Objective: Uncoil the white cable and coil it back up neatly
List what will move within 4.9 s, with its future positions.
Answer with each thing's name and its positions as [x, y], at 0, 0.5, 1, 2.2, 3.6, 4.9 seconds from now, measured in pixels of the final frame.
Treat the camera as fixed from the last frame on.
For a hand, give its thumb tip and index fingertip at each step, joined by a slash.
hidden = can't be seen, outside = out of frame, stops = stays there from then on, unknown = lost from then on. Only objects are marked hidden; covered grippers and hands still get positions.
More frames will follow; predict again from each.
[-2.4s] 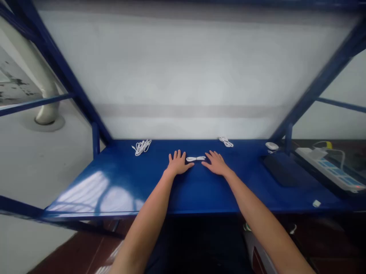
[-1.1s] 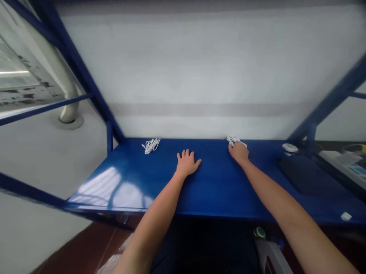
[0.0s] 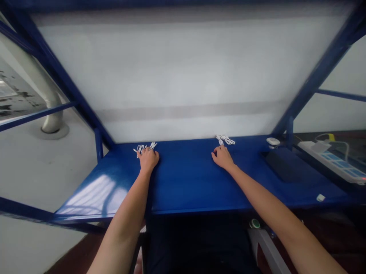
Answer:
long white charging cable: [152, 147] [159, 147] [195, 151] [194, 155] [200, 161] [176, 164]
left hand: [155, 152]/[154, 151] [161, 153]/[161, 152] [190, 155]/[195, 156] [188, 155]/[190, 155] [194, 162]/[198, 165] [155, 164]/[151, 168]
right hand: [213, 153]/[214, 152] [212, 153]/[212, 153] [204, 154]/[204, 154] [198, 160]/[198, 157] [204, 158]/[205, 157] [219, 159]/[220, 160]

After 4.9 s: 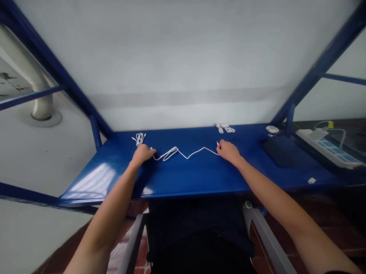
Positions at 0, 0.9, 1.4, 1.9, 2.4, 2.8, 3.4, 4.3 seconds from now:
long white charging cable: [176, 151] [171, 156] [157, 152] [168, 159] [172, 159] [172, 158] [174, 155] [172, 157]
left hand: [154, 151]/[151, 155] [107, 159]/[107, 161] unknown
right hand: [218, 147]/[219, 147] [231, 144]/[233, 144] [235, 144]/[237, 144] [230, 144]/[231, 145] [227, 145]/[228, 147] [225, 152]/[226, 155] [224, 147]/[224, 152] [204, 151]/[206, 150]

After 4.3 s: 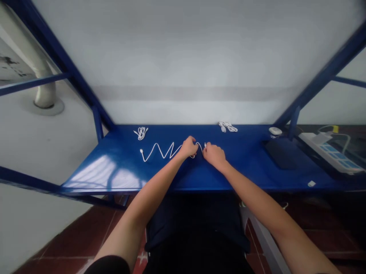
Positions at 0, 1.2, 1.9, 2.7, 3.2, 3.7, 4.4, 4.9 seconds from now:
long white charging cable: [173, 152] [178, 154] [178, 156] [184, 154] [192, 154] stops
left hand: [198, 146]/[196, 141] [126, 158]/[123, 160] [131, 157]/[129, 159] [170, 151]/[171, 151] [189, 156]/[190, 154] stops
right hand: [205, 149]/[207, 148] [235, 150]/[237, 151] [233, 150]/[235, 152] [209, 153]/[207, 156] [203, 147]/[204, 150] [198, 150]/[204, 150] [202, 150]/[201, 153] [198, 148]/[197, 150]

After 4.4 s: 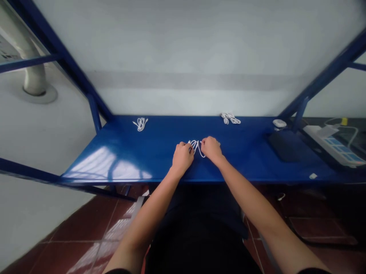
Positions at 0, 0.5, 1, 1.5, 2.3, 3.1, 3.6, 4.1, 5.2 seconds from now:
left hand: [191, 149]/[192, 149] [191, 149]/[192, 149] [190, 150]/[191, 149] [190, 150]/[191, 148] [180, 147]/[179, 147] [159, 150]/[157, 149] [192, 149]/[193, 143] [196, 153]/[199, 147] [195, 157]/[200, 157]
right hand: [203, 142]/[202, 145] [200, 140]/[198, 142] [199, 142]/[197, 144] [200, 143]/[198, 145] [217, 145]/[216, 145] [223, 144]/[225, 146] [204, 145]/[204, 144] [204, 158]/[201, 162] [200, 166]/[199, 166]

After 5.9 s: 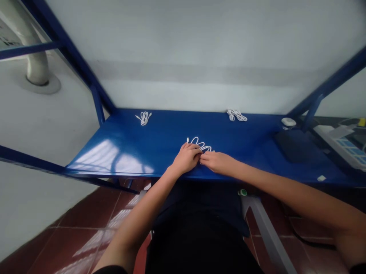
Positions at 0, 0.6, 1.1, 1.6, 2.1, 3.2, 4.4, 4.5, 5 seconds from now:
long white charging cable: [199, 145] [202, 149] [199, 148] [200, 150] [195, 149] [205, 130] [207, 119] [207, 123] [212, 135]
left hand: [199, 154]/[204, 155] [197, 155]/[203, 145] [195, 151]/[197, 146] [196, 152]/[202, 152] [195, 152]/[198, 147] [205, 122]/[203, 133] [204, 119]/[204, 130] [207, 125]/[204, 132] [215, 137]/[207, 132]
right hand: [205, 163]/[202, 165] [214, 159]/[209, 159] [207, 157]/[203, 157] [197, 153]/[199, 151] [196, 151]/[198, 150] [205, 123]/[204, 127] unknown

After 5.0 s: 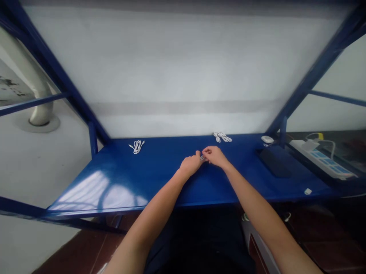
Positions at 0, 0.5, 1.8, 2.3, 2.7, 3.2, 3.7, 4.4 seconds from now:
long white charging cable: [202, 158] [203, 156] [198, 155] [197, 155] [198, 150] [198, 148] [200, 146] [201, 148]
left hand: [205, 160]/[198, 156] [202, 158]/[198, 155] [198, 152]/[198, 159] [198, 148]/[198, 157] stops

